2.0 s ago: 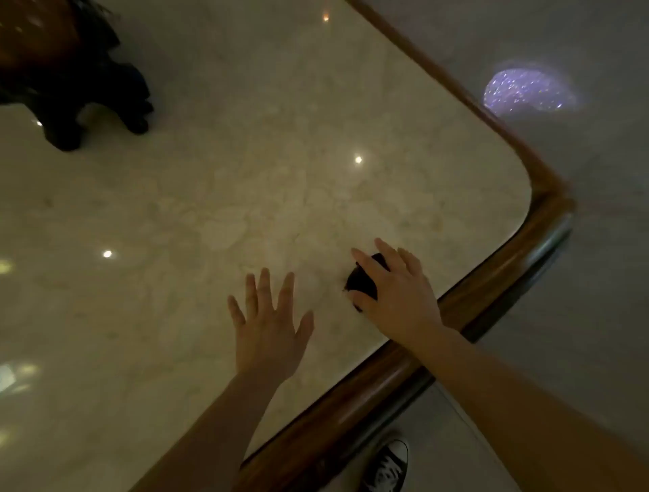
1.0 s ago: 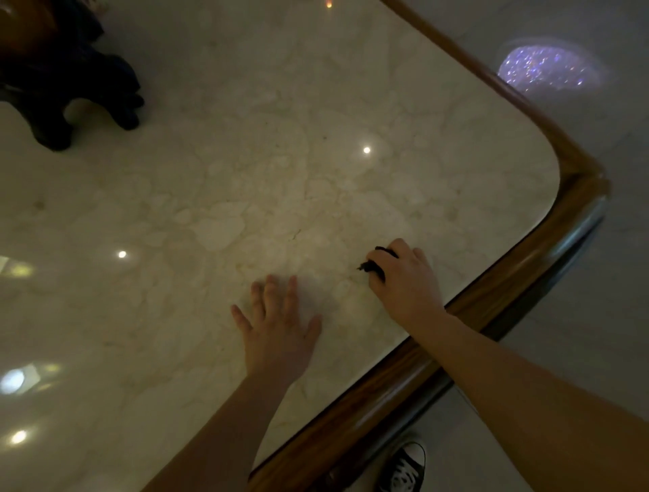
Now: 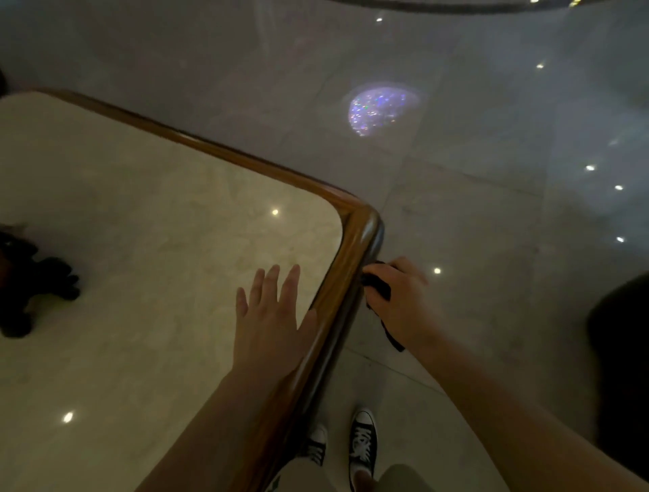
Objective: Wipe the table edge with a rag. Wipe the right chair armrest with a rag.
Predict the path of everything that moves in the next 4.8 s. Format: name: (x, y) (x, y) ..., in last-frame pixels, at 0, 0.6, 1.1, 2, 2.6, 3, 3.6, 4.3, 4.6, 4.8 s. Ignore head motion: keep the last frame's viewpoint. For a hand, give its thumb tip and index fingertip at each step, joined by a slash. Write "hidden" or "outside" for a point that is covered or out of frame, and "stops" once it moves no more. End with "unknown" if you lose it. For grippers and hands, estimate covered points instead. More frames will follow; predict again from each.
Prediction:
black rag: (379, 294) (603, 484) outside hidden hidden outside outside outside outside outside
left hand: (313, 308)/(293, 265) (481, 400)/(472, 333) outside unknown
right hand: (367, 285)/(365, 267) (598, 466)/(608, 437) outside unknown

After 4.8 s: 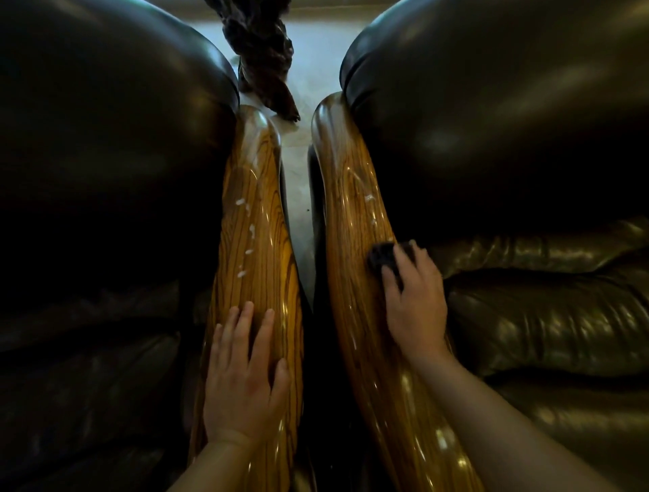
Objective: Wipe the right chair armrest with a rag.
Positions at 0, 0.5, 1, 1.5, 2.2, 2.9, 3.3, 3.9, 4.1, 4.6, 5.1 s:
black rag: (388, 260) (376, 235) (364, 220) (350, 217) (343, 233) (340, 172) (363, 184) (336, 273) (358, 357) (369, 359) (409, 328)
right hand: (388, 271)/(398, 247) (371, 243)/(379, 223) (358, 232)/(365, 212) (343, 237)/(345, 213) (345, 250)/(337, 227) (338, 180)/(340, 162) (363, 167)/(354, 160) (336, 302)/(325, 290) (364, 392)/(350, 385) (366, 397)/(353, 379) (405, 341)/(406, 313)

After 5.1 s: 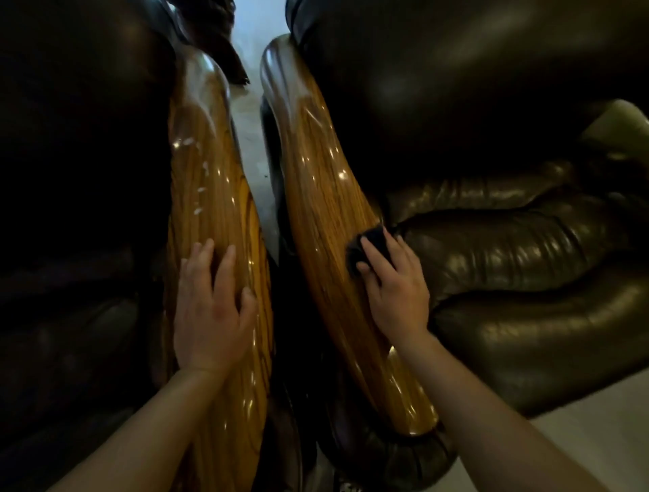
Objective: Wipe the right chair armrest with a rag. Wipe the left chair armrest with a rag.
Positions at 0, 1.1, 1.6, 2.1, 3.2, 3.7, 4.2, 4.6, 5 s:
black rag: (369, 251) (214, 223) (216, 206) (205, 170) (193, 180) (188, 176) (172, 171) (171, 128) (195, 81)
left hand: (245, 288)/(228, 249) (203, 257)/(174, 215) (210, 260)/(193, 223) (212, 258)/(199, 228) stops
right hand: (365, 261)/(366, 238) (218, 241)/(207, 213) (223, 221)/(211, 195) (212, 180)/(208, 153) (201, 190)/(190, 181) (193, 183)/(183, 180) (176, 181)/(163, 166) (175, 147)/(164, 122) (181, 87)/(203, 72)

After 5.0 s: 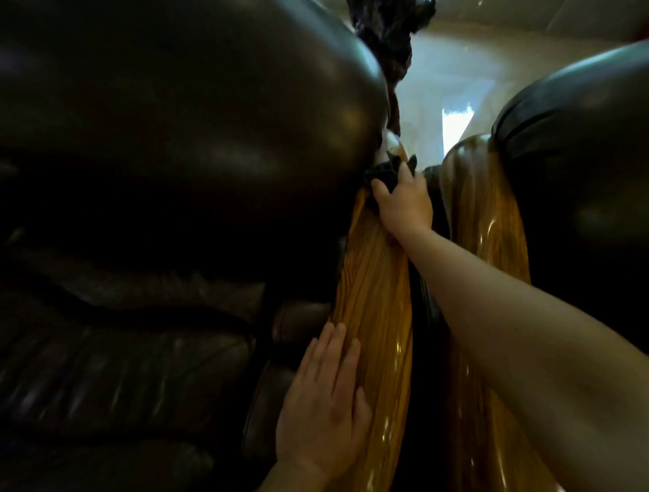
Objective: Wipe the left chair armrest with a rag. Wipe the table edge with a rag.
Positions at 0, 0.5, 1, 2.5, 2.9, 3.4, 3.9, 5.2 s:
black rag: (388, 173) (366, 212) (352, 282) outside outside outside hidden hidden
left hand: (361, 388)/(354, 338) (361, 389)/(352, 342) (371, 427)/(359, 382) outside outside unknown
right hand: (375, 179)/(398, 164) (360, 231)/(368, 197) (344, 306)/(344, 272) outside outside outside unknown

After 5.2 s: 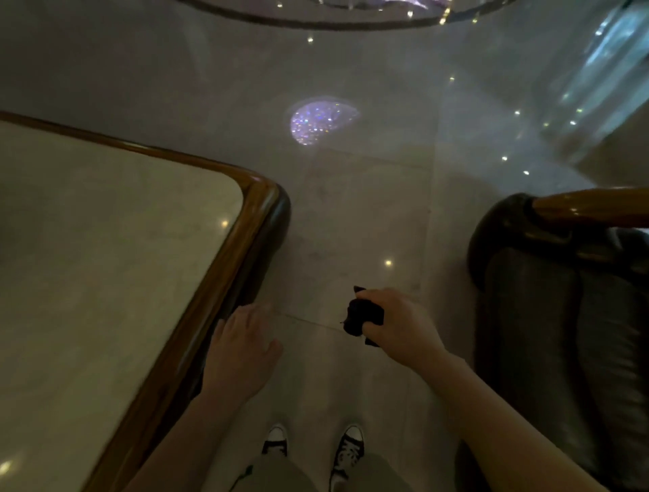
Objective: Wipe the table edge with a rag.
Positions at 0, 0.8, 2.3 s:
black rag: (363, 315) (163, 302) (138, 279)
left hand: (275, 339)/(267, 310) (94, 360)/(86, 341) (144, 322)/(118, 315)
right hand: (362, 322)/(353, 295) (160, 305)/(154, 282) (139, 289)/(137, 270)

